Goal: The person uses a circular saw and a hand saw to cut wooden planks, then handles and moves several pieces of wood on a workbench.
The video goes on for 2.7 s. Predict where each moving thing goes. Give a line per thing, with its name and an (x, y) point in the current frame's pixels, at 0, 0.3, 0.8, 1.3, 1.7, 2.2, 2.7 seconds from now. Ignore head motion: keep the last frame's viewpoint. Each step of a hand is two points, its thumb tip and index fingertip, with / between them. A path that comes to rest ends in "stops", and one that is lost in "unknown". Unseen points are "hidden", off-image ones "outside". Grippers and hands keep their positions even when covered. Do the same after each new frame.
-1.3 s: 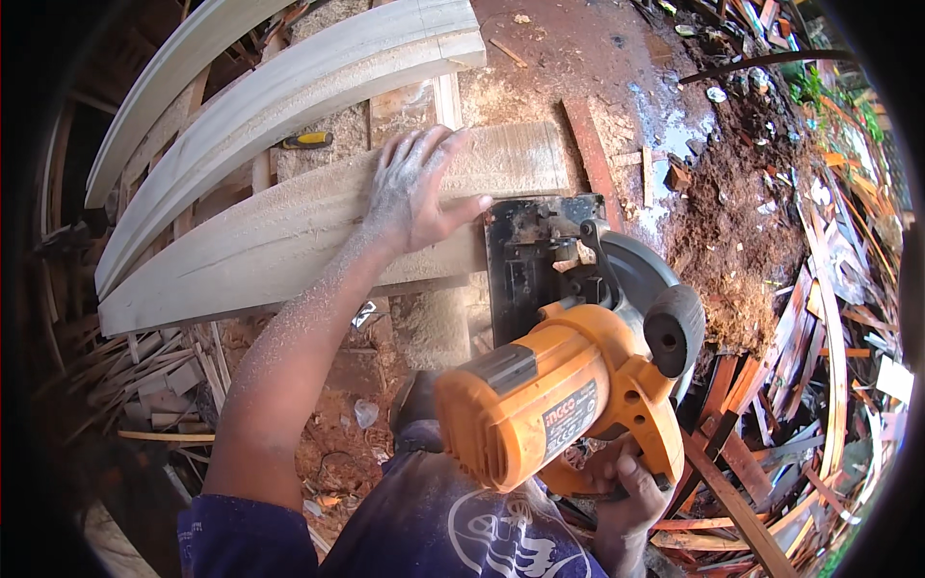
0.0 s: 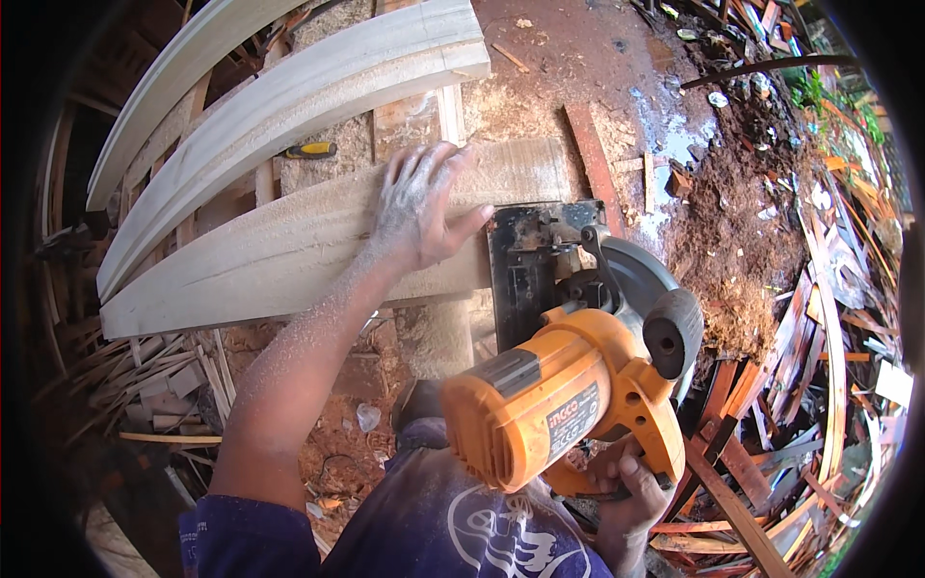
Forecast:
orange circular saw: (578, 366) (578, 362) (578, 354) (578, 343) (581, 350) (582, 361) (583, 351)
right hand: (625, 462)/(623, 436) (626, 458)/(626, 449) (629, 453)/(626, 419) (631, 444)/(630, 404) (630, 456)/(628, 415) (638, 463)/(637, 419) (639, 456)/(638, 405)

